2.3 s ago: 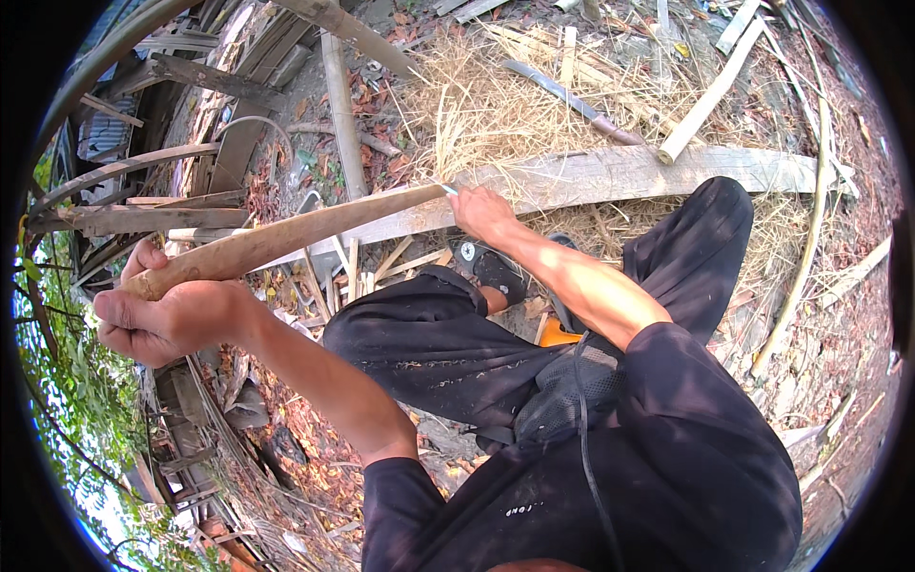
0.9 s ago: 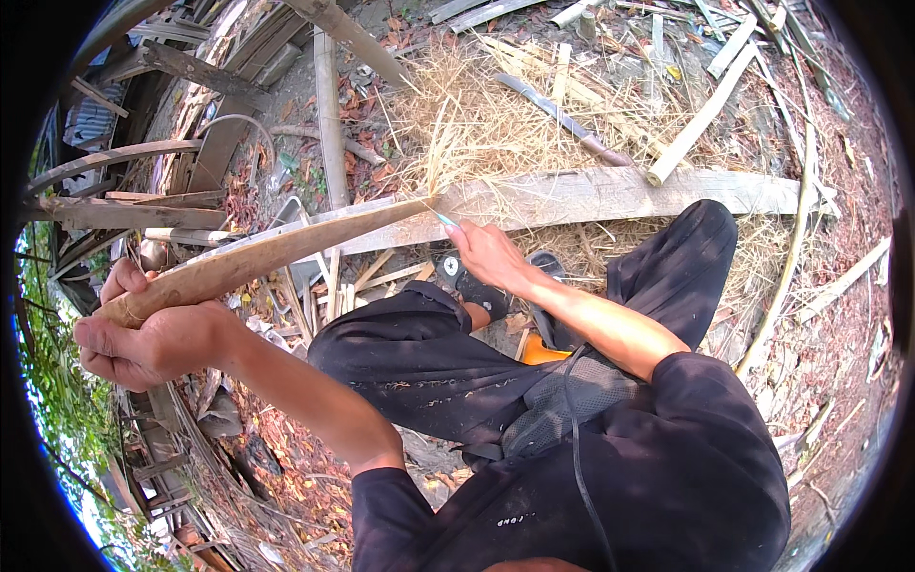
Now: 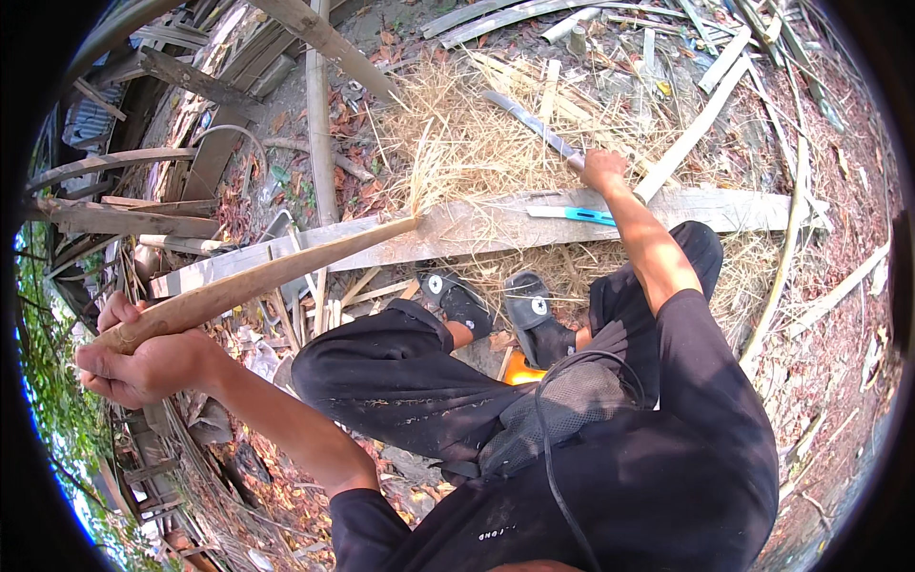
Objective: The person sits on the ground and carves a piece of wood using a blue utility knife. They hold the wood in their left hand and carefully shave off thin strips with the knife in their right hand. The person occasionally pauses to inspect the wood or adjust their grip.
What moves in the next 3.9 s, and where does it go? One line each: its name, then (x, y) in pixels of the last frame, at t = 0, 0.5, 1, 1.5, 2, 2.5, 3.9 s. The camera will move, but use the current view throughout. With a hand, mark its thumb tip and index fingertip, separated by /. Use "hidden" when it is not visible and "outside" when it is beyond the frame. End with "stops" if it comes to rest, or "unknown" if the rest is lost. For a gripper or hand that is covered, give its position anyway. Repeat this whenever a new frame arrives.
flat tapered wooden stick: (265, 277) (215, 317) (210, 310) (228, 305) (220, 309) (224, 320) (229, 330)
machete with wooden handle: (545, 133) (540, 131) (541, 131) (536, 75) (400, 242) (368, 138) (373, 223)
left hand: (78, 355)/(102, 353) (84, 401)/(104, 388) (84, 369)/(109, 366) (87, 370)/(114, 363) (88, 341)/(104, 339) (95, 338)/(111, 345) (93, 382)/(114, 376)
right hand: (585, 170)/(593, 161) (579, 164)/(581, 163) (578, 170)/(587, 160) (567, 79)/(579, 67) (477, 272)/(490, 259) (390, 228)/(420, 234) (444, 280)/(466, 280)

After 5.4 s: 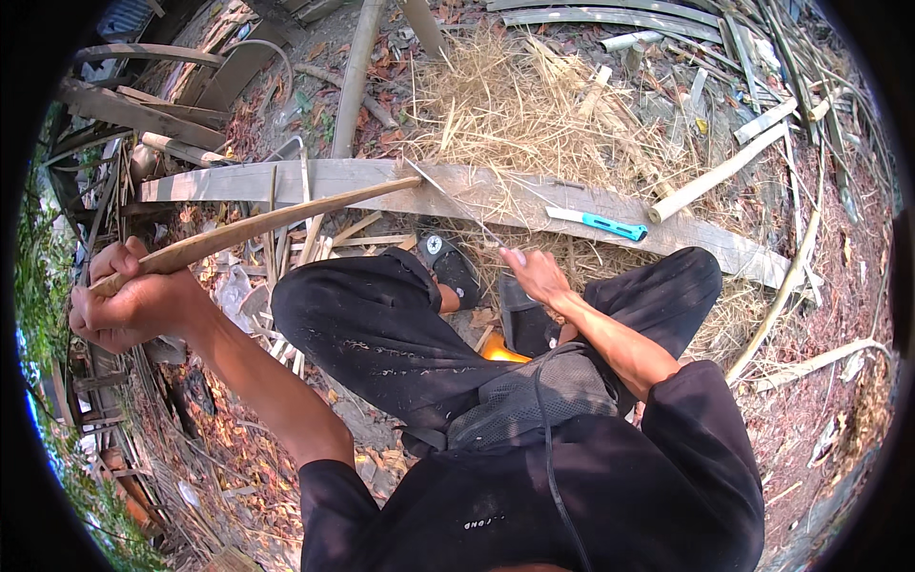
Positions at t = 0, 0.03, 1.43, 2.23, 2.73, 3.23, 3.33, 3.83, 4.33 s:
flat tapered wooden stick: (257, 225) (258, 226) (255, 241) (235, 230) (252, 209) (237, 197) (237, 197) (234, 222) (249, 247)
machete with wooden handle: (467, 213) (466, 210) (433, 189) (450, 183) (451, 203) (463, 212) (445, 159) (446, 184) (429, 184)
left hand: (79, 278)/(91, 279) (80, 281)/(92, 282) (90, 315)/(109, 320) (80, 254)/(100, 262) (85, 197)/(101, 216) (79, 184)/(100, 199) (78, 189)/(98, 203) (75, 262)/(92, 269) (98, 316)/(111, 323)
right hand: (506, 247)/(522, 263) (504, 245)/(520, 261) (489, 243)/(503, 276) (504, 231)/(522, 273) (504, 241)/(515, 286) (505, 237)/(519, 279) (503, 219)/(512, 267) (498, 232)/(508, 276) (486, 230)/(512, 269)

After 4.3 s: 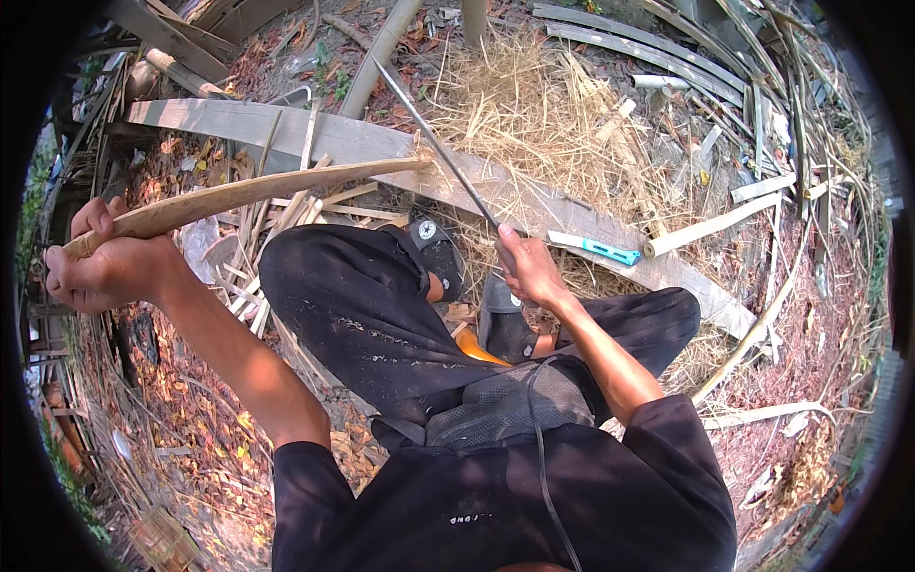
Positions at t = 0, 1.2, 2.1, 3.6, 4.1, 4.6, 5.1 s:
flat tapered wooden stick: (257, 189) (268, 121) (258, 126) (276, 106) (274, 140) (363, 179) (364, 191)
blue utility knife: (598, 247) (598, 247) (598, 247) (598, 247) (616, 225) (494, 201) (483, 216)
machete with wooden handle: (455, 169) (482, 127) (482, 220) (554, 161) (563, 156) stops
right hand: (503, 229)/(517, 272) (512, 221)/(512, 262) (514, 249)/(522, 288) (608, 253)/(609, 225) (616, 242)/(617, 227) (497, 219)/(496, 221) (484, 230)/(491, 243)

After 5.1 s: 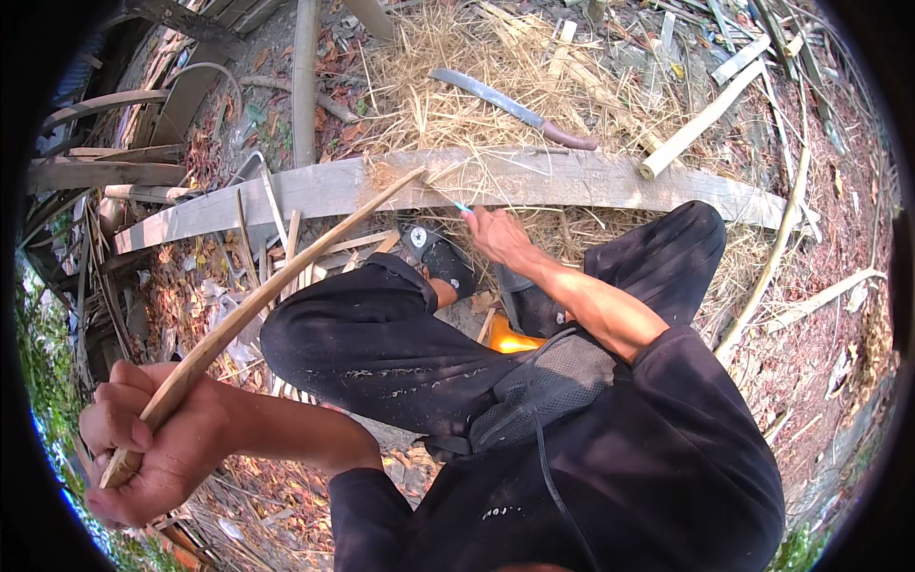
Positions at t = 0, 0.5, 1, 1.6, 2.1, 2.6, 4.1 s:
flat tapered wooden stick: (274, 286) (283, 299) (275, 293) (272, 295) (262, 302) (252, 318) (265, 292)
blue utility knife: (459, 206) (428, 190) (441, 180) (408, 197) (486, 207) (422, 212) (473, 221)
right hand: (469, 217)/(484, 225) (442, 198)/(455, 212) (447, 189)/(465, 206) (419, 204)/(436, 225) (478, 192)/(495, 214) (428, 217)/(452, 230) (472, 246)/(498, 256)

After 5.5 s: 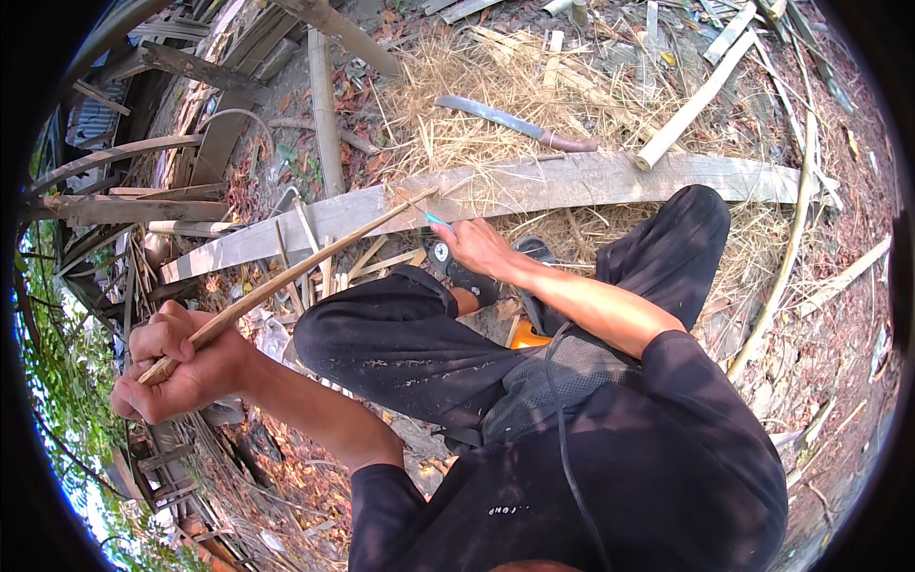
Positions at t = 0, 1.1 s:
blue utility knife: (433, 219) (453, 208)
left hand: (118, 372)/(142, 376) (134, 397)/(166, 389)
right hand: (439, 225)/(462, 244) (450, 212)/(473, 217)

